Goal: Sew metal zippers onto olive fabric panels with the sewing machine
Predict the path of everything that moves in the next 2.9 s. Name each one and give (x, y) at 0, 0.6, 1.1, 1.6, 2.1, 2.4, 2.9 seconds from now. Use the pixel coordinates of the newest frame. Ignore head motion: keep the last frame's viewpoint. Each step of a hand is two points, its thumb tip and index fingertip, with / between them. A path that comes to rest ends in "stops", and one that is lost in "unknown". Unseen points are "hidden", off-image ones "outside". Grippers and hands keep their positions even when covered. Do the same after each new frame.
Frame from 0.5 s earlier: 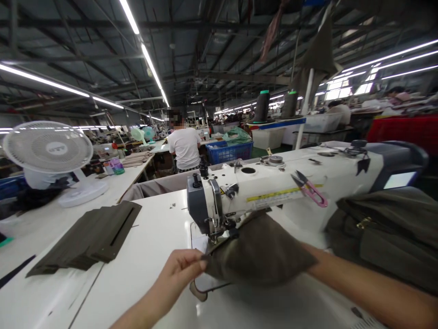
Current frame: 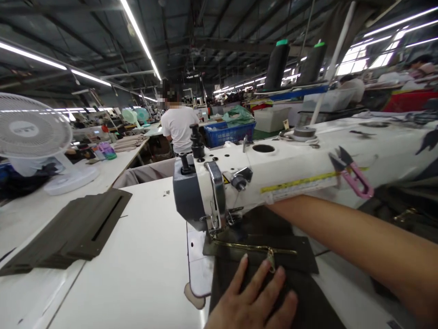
olive fabric panel with zipper and facing: (264, 260) (268, 283) (276, 266) (275, 263) (269, 258) (270, 257) (267, 253)
left hand: (282, 318)/(294, 298) (218, 278)/(227, 275) (213, 258)/(219, 251) (216, 259)/(221, 252) (217, 251)/(220, 250) (214, 249)/(218, 249) (212, 247)/(217, 248)

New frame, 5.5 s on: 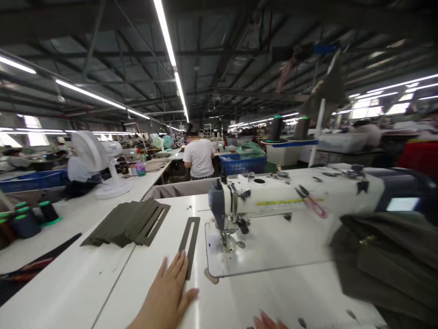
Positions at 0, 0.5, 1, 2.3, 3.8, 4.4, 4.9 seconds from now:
olive fabric panel with gold zipper: hidden (408, 262) (384, 257) outside outside (296, 299) (290, 294)
olive slotted facing strip: (188, 245) (196, 248) (205, 252) stops

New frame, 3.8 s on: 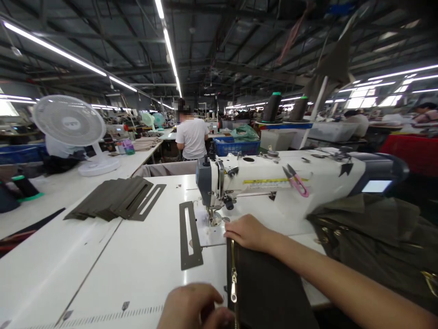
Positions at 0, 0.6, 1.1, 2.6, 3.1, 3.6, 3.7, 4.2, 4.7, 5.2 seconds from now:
olive fabric panel with gold zipper: (266, 288) (268, 263) (263, 259) (255, 262) (252, 261) (254, 264) (255, 264) (251, 261) (252, 249) (249, 253)
olive slotted facing strip: (190, 233) (190, 233) (190, 233) (191, 286) (201, 276) (224, 276) (226, 274) (224, 275) (213, 262) (209, 257)
left hand: (232, 309)/(224, 303) (247, 298)/(234, 232) (244, 303)/(229, 227) outside/(203, 287) (188, 260)/(201, 250) (211, 243)/(220, 238) (211, 243)/(220, 237) (212, 240)/(219, 236) (214, 240)/(218, 235) (216, 240)/(220, 233)
right hand: (224, 232)/(229, 234) (268, 222)/(273, 231) (263, 222)/(257, 215) (235, 248)/(227, 230) (235, 245)/(225, 228) (233, 251)/(221, 233) (234, 251)/(221, 233) (229, 244)/(219, 224) (227, 240)/(219, 222) unknown

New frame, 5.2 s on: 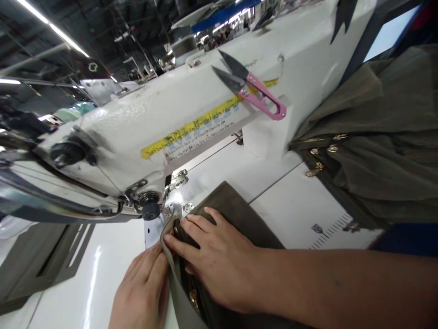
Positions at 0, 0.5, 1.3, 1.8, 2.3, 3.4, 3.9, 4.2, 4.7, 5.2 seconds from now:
olive fabric panel with gold zipper: (226, 251) (228, 254) (227, 261) (219, 250) (213, 240) (212, 238) (212, 245) (212, 247) (210, 228) (202, 212)
olive slotted facing strip: (179, 283) (181, 290) (193, 297) (189, 282) (185, 269) (182, 265) (177, 266) (174, 269) (174, 250) (170, 231)
left hand: (168, 273)/(177, 250) (168, 273)/(177, 248) (166, 276)/(179, 251) (166, 259)/(176, 240) (164, 253)/(173, 235) (164, 238)/(173, 234) (158, 269)/(172, 248) (165, 271)/(177, 256) (167, 260)/(176, 248) (159, 242)/(170, 234)

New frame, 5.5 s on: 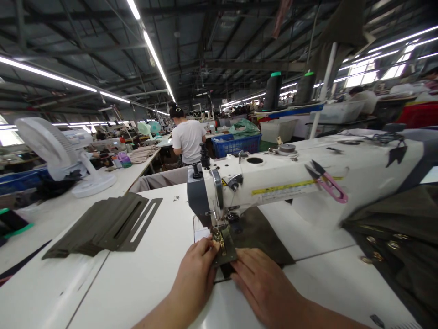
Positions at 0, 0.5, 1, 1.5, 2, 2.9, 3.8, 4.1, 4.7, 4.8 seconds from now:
olive fabric panel with gold zipper: (255, 239) (252, 244) (250, 243) (253, 240) (251, 243) (255, 244) (249, 227) stops
olive slotted facing strip: (222, 242) (223, 242) (226, 247) (226, 240) (225, 246) (225, 251) (223, 237) stops
left hand: (213, 259)/(224, 247) (222, 272)/(221, 276) (225, 274)/(228, 281) (223, 277)/(229, 277) (225, 283)/(223, 286) (214, 272)/(225, 266) (214, 249)/(220, 249) (215, 250)/(220, 247) (214, 246)/(219, 248) (214, 246)/(219, 247)
right hand: (236, 271)/(225, 265) (231, 244)/(228, 247) (232, 234)/(231, 239) (232, 225)/(232, 230) (233, 228)/(231, 232) (241, 274)/(223, 269) (234, 244)/(229, 253) stops

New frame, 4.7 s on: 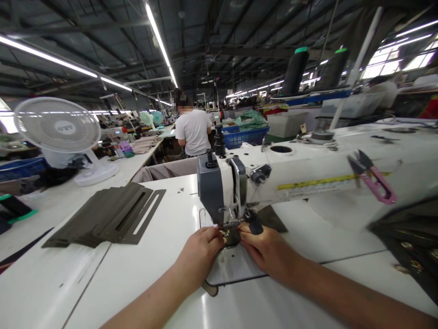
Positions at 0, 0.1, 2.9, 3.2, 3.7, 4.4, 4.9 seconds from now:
olive fabric panel with gold zipper: (261, 224) (261, 223) (293, 284) (279, 276) (279, 276) (283, 275) (276, 271)
olive slotted facing strip: (231, 235) (230, 234) (264, 240) (265, 231) (270, 232) (273, 230) (269, 224)
left hand: (223, 243)/(228, 245) (223, 243)/(228, 245) (228, 263)/(235, 259) (225, 249)/(229, 246) (225, 247)/(230, 244) (232, 248)/(231, 245) (225, 240)/(226, 243)

